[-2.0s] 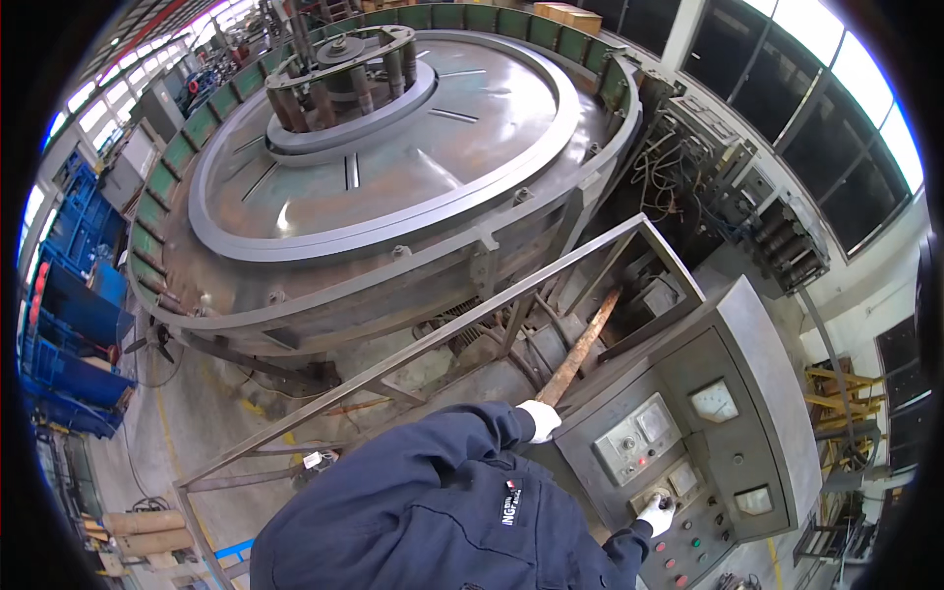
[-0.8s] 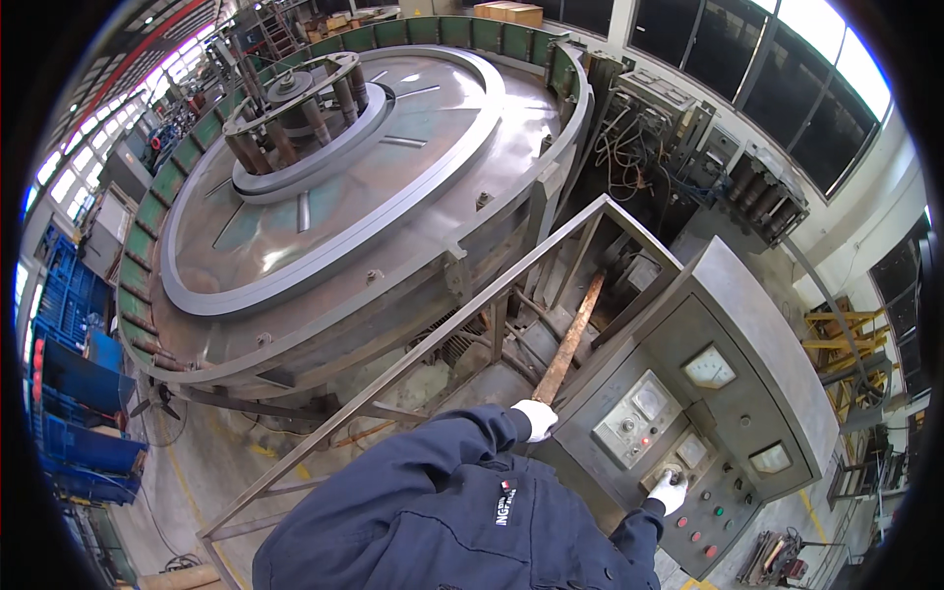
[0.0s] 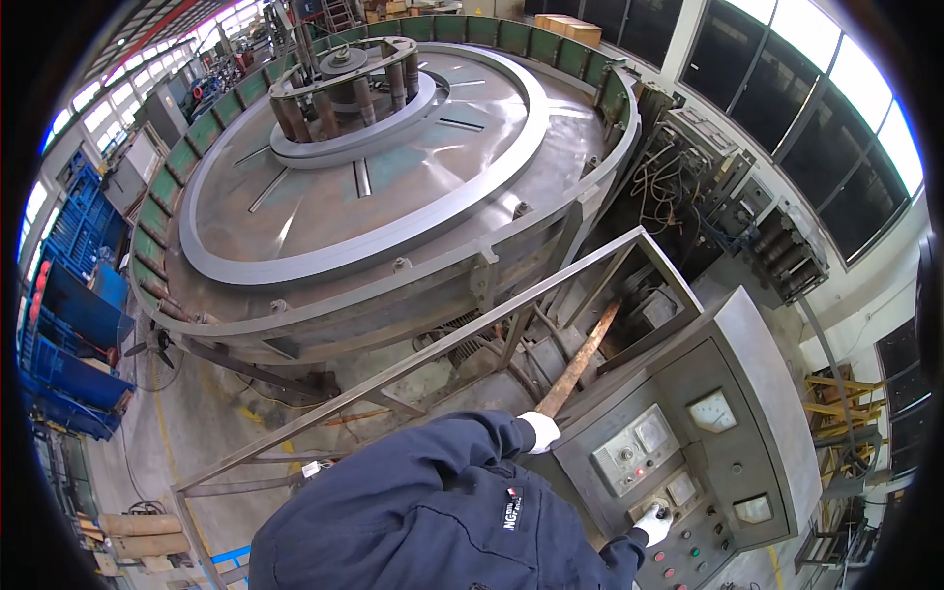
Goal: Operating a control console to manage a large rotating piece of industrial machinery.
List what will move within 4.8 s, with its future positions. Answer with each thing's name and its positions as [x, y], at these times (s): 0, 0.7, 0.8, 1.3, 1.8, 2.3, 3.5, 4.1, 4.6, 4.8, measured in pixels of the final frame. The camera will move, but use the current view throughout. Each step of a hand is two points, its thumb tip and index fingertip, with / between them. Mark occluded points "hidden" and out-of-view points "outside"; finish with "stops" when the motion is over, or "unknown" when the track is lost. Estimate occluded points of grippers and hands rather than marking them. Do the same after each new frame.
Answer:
left hand: [548, 447]/[547, 440] [547, 448]/[545, 442] [547, 448]/[545, 442] [549, 449]/[547, 444] [542, 442]/[539, 436] [568, 432]/[569, 428] [609, 453]/[614, 446] [621, 459]/[623, 455] stops

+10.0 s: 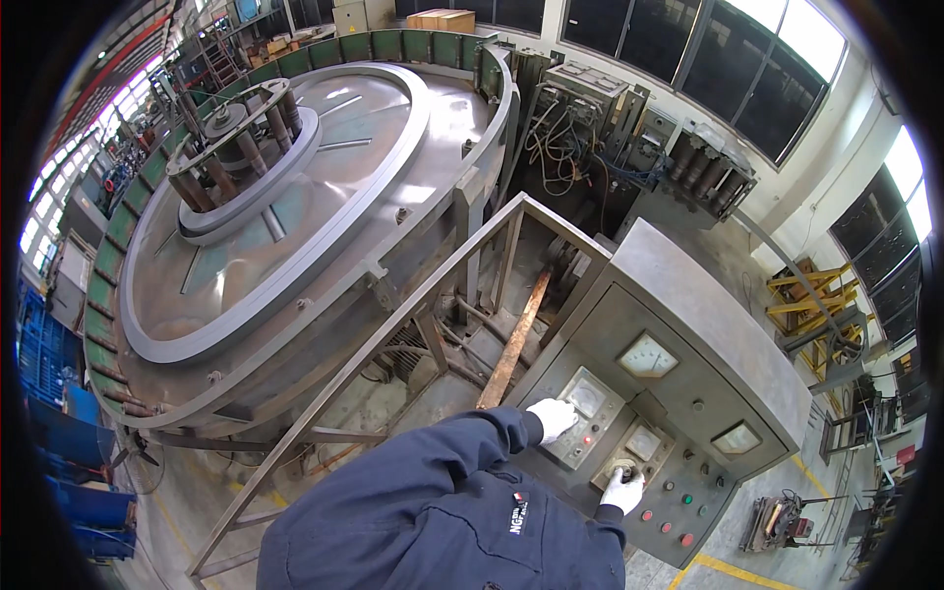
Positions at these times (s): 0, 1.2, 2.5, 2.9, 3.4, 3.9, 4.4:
black rotary knob on grey meter unit: [572, 420] [573, 421] [573, 421] [572, 423] [556, 420] stops

